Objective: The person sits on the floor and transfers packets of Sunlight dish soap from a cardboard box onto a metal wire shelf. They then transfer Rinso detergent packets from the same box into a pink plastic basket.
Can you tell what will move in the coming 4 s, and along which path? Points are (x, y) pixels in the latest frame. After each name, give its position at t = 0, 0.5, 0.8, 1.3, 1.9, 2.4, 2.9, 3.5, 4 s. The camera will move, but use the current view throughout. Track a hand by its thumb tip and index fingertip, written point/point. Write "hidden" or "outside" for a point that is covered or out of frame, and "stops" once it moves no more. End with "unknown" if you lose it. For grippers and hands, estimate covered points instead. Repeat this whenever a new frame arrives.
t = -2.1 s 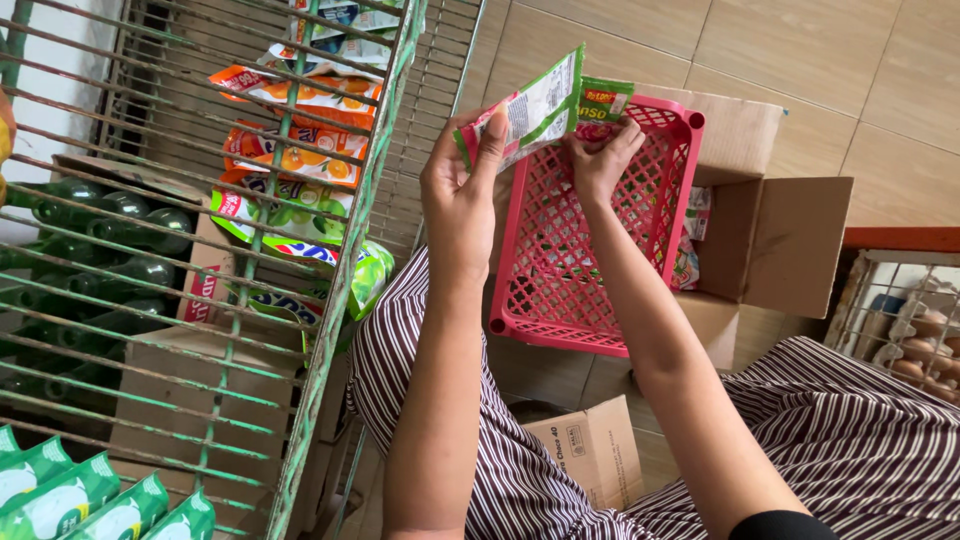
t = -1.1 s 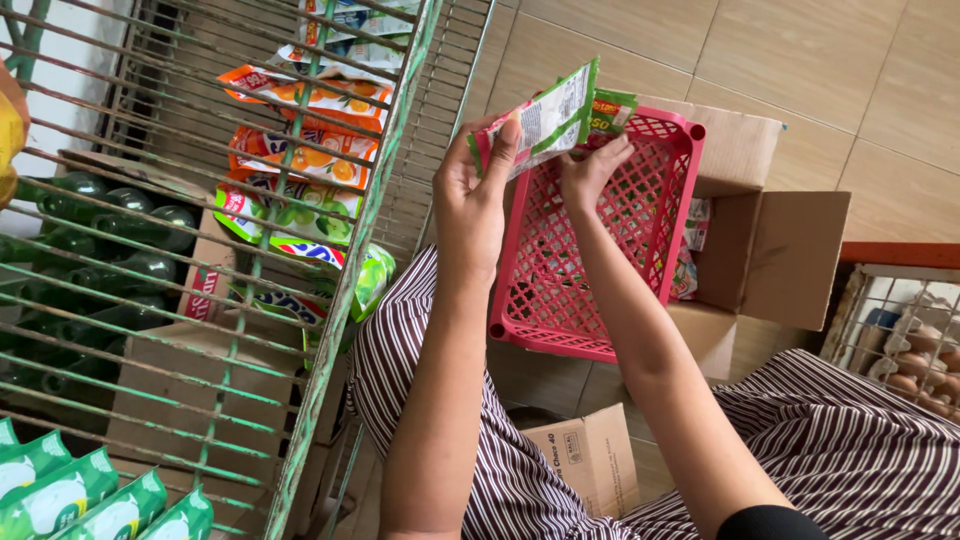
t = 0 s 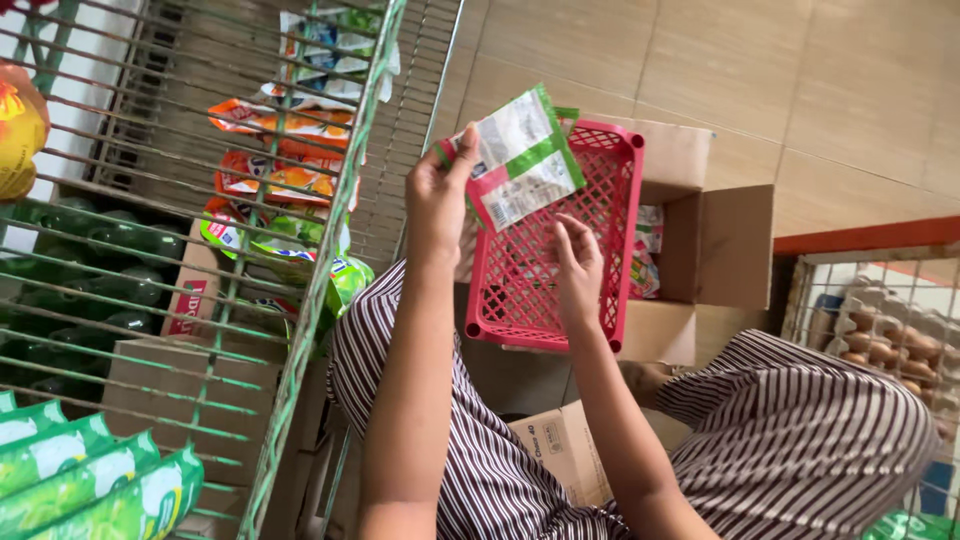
green and pink Rinso packet: (514, 158) (610, 239) (656, 243) (640, 271) (625, 278) (628, 251) (565, 218) (537, 143) (532, 133)
left hand: (471, 135)/(481, 143) (601, 252)/(618, 236) (621, 291)/(627, 197) (609, 277)/(612, 260) (607, 251)/(606, 244) (600, 238)/(599, 233) (500, 163)/(509, 152) (489, 155)/(503, 146) (512, 152)/(526, 141)
right hand: (561, 228)/(559, 215) (657, 238)/(623, 230) (685, 267)/(677, 249) (687, 274)/(683, 266) (666, 277)/(665, 275) (618, 280)/(632, 259) (585, 247)/(589, 244) (551, 171)/(554, 171) (531, 166)/(559, 149)

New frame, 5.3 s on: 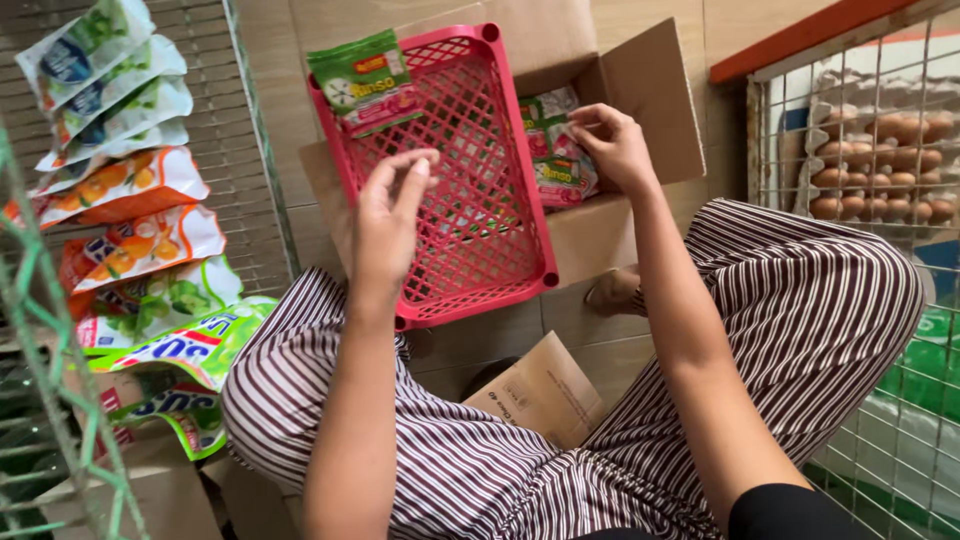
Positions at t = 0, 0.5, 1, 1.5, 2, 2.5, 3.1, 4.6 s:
green and pink Rinso packet: (561, 177) (551, 181) (542, 168) (433, 156) (410, 142) (457, 184) (464, 277) (498, 312)
green and pink Rinso packet: hidden hidden hidden (548, 152) (557, 141) (543, 115) (474, 159) hidden
left hand: (427, 166)/(436, 154) (474, 184)/(478, 177) (509, 187)/(497, 155) (423, 160)/(413, 148) (397, 154)/(395, 149) (437, 173)/(445, 178) (459, 231)/(449, 202) (478, 238)/(477, 216)
right hand: (567, 135)/(565, 123) (554, 193)/(559, 162) (554, 176)/(558, 146) (538, 178)/(531, 165) (575, 148)/(574, 136) (579, 170)/(593, 132) (512, 260)/(562, 184) (560, 234)/(548, 225)

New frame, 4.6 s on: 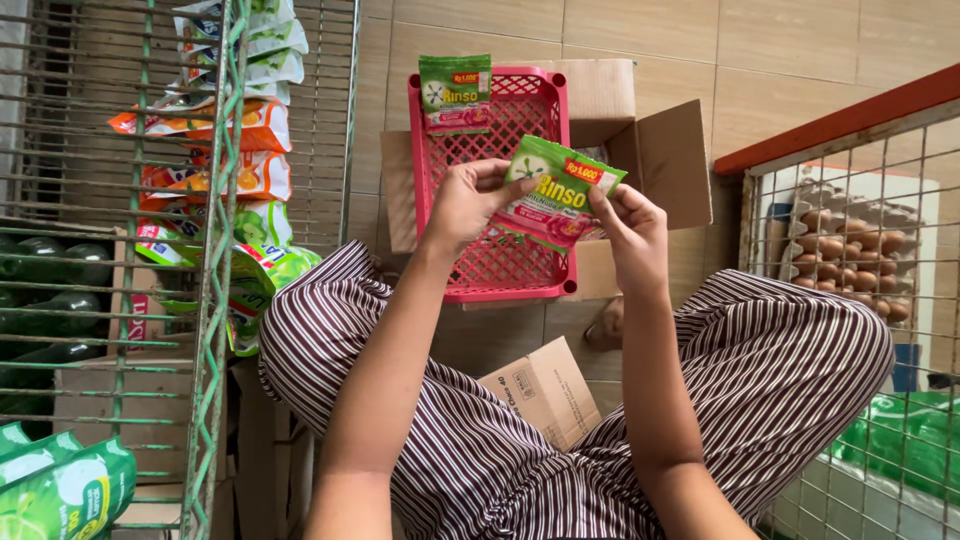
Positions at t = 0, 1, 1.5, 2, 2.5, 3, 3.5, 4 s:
green and pink Rinso packet: (555, 193) (474, 127) (441, 99) (442, 90) stops
left hand: (532, 185)/(533, 173) (330, 103)/(369, 91) (342, 95)/(383, 88) (345, 96)/(386, 90) (347, 94)/(388, 89) (348, 93)/(389, 89) (362, 96)/(398, 90) (418, 122)/(445, 122)
right hand: (596, 192)/(586, 187) (502, 150)/(501, 145) (468, 124)/(484, 117) (463, 130)/(491, 107) (469, 140)/(486, 103) (466, 147)/(494, 101) (477, 182)/(486, 164) (549, 217)/(572, 197)

